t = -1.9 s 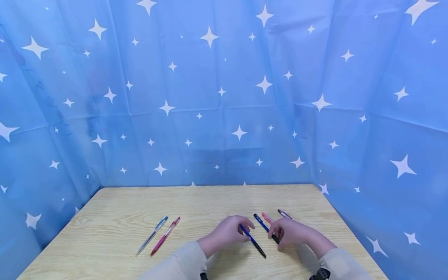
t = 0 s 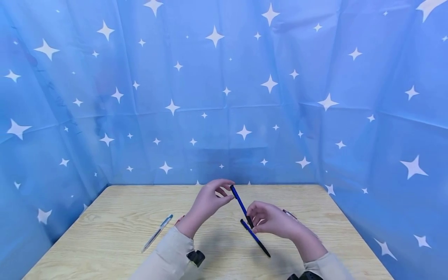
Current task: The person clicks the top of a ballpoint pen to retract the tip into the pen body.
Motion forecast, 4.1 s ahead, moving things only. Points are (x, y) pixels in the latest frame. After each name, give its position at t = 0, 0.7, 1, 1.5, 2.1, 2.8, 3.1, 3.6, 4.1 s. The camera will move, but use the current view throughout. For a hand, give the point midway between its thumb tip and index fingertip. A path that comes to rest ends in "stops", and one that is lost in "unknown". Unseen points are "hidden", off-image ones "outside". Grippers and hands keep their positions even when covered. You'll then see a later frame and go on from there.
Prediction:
blue and black ballpoint pen: (242, 206) (234, 201) (232, 199) (231, 201) (231, 202) (235, 201) (242, 200) (257, 209) (266, 223)
left hand: (240, 191) (239, 183) (240, 181) (237, 184) (236, 186) (239, 182) (245, 183) (250, 194) (251, 212)
right hand: (255, 225) (241, 220) (239, 218) (237, 219) (237, 220) (243, 219) (251, 219) (268, 226) (281, 238)

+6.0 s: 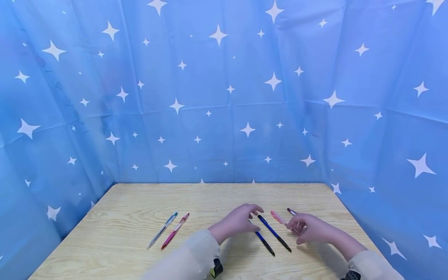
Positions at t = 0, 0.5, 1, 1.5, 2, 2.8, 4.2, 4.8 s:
light pink ballpoint pen: (286, 226) (289, 227) (289, 226) (288, 228) (274, 222) (254, 209) (242, 201) (243, 202)
left hand: (268, 222) (275, 223) (277, 223) (276, 219) (263, 209) (249, 189) (249, 181) (249, 182)
right hand: (298, 237) (299, 239) (299, 239) (302, 239) (290, 233) (265, 224) (247, 215) (247, 215)

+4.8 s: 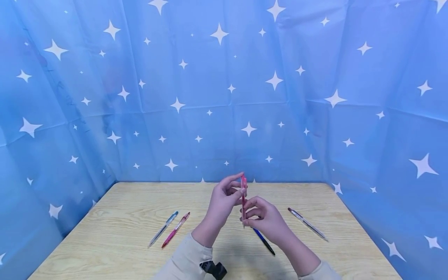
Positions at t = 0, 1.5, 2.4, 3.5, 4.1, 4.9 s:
light pink ballpoint pen: (244, 201) (278, 208) (292, 226) (293, 230) stops
left hand: (250, 181) (270, 198) (282, 229) (284, 227) (297, 229) (297, 226)
right hand: (248, 215) (286, 224) (304, 238) (311, 229) (319, 235) (319, 236)

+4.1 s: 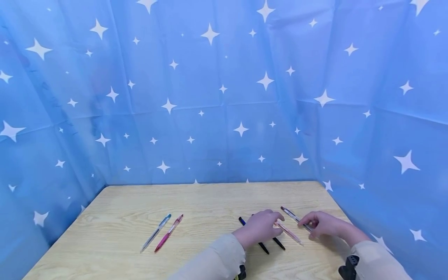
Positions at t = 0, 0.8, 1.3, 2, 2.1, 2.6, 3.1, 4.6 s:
clear pen with dark purple top: (300, 222) (300, 222) (298, 223) (275, 219) (272, 219) (256, 212) (241, 203) (237, 204)
left hand: (290, 227) (289, 225) (281, 219) (264, 206) (263, 205) (253, 195) (245, 184) (245, 182)
right hand: (311, 232) (311, 233) (314, 233) (293, 229) (289, 230) (269, 226) (252, 219) (242, 219)

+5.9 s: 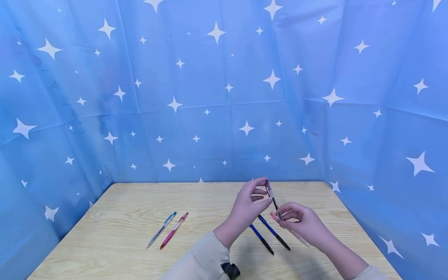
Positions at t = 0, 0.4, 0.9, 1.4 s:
clear pen with dark purple top: (275, 203) (290, 212) (304, 227) (304, 226)
left hand: (276, 189) (288, 206) (298, 227) (301, 231)
right hand: (283, 218) (301, 226) (315, 235) (319, 235)

